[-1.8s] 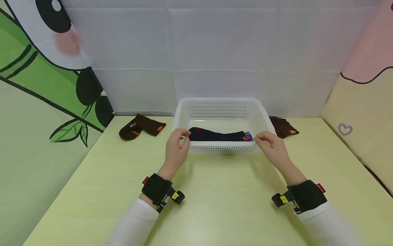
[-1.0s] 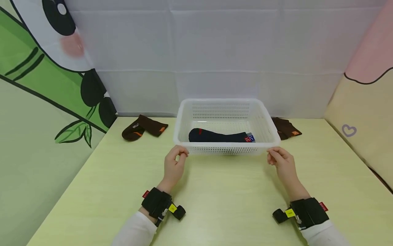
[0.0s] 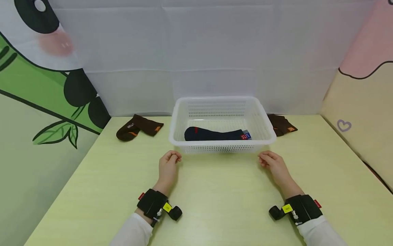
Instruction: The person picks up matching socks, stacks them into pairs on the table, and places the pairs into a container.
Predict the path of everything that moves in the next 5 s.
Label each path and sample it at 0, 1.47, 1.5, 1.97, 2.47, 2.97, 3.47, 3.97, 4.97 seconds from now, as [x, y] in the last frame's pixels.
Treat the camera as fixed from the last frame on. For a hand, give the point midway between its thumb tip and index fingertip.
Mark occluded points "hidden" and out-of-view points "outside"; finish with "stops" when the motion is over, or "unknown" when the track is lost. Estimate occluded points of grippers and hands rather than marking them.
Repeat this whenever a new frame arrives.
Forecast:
brown sock with orange marks: [281, 125] [281, 125] [281, 125] [282, 128] [282, 132] [283, 136] [282, 146] [276, 147] [271, 166]
right hand: [253, 155] [266, 136] [266, 136] unknown

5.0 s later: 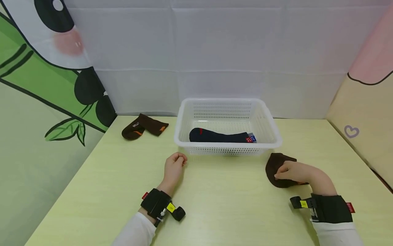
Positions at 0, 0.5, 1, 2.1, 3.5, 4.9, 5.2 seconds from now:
brown sock with orange marks: [278, 169] [259, 174] [243, 178] [224, 181] [223, 180] [217, 176] [219, 176]
left hand: [179, 158] [180, 158] [180, 158] [196, 164] [212, 179] stops
right hand: [269, 178] [250, 186] [234, 188] [223, 177] [226, 176] [218, 171] [216, 177]

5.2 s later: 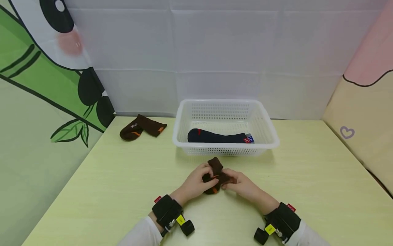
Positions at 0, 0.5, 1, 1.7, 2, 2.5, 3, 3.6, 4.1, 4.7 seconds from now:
brown sock with orange marks: [217, 176] [218, 178] [220, 170] [224, 174] [227, 175] [230, 177] [229, 177] [230, 176] [227, 176] [220, 175]
left hand: [210, 179] [210, 173] [196, 159] [190, 157] [192, 159] [194, 164] [194, 163] [203, 164] [211, 167] [216, 171]
right hand: [214, 177] [215, 179] [222, 171] [235, 166] [239, 164] [244, 165] [246, 169] [243, 171] [232, 173] [220, 173]

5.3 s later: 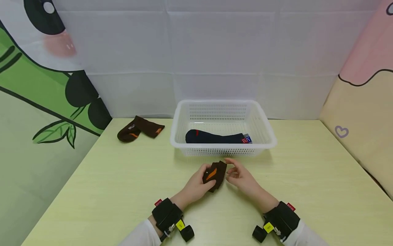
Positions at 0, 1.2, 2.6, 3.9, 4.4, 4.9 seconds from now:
brown sock with orange marks: [215, 176] [221, 172] [228, 172] [225, 172] stops
left hand: [210, 174] [201, 164] [194, 164] [192, 163] [194, 166] [181, 160]
right hand: [218, 169] [229, 162] [244, 162] [245, 163] [243, 163] [245, 161]

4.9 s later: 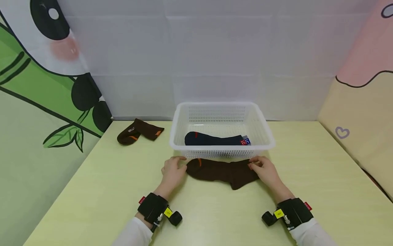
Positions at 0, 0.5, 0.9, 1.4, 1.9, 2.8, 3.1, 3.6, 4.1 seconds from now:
brown sock with orange marks: [140, 130] [140, 130] [140, 130] [141, 130] [141, 131] [140, 136] [139, 139] [137, 148] [139, 158]
left hand: [181, 162] [161, 146] [147, 129] [145, 134] [146, 137] [141, 144] [138, 147] [136, 155] [133, 166]

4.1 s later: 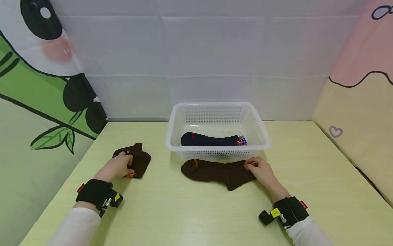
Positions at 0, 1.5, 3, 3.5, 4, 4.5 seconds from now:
brown sock with orange marks: [134, 160] [144, 182] [193, 206] [204, 205] [208, 203] [205, 205]
left hand: [128, 169] [131, 187] [176, 207] [188, 204] [193, 200] [193, 197]
right hand: [240, 164] [240, 164] [240, 164] [240, 164] [232, 164] [206, 204]

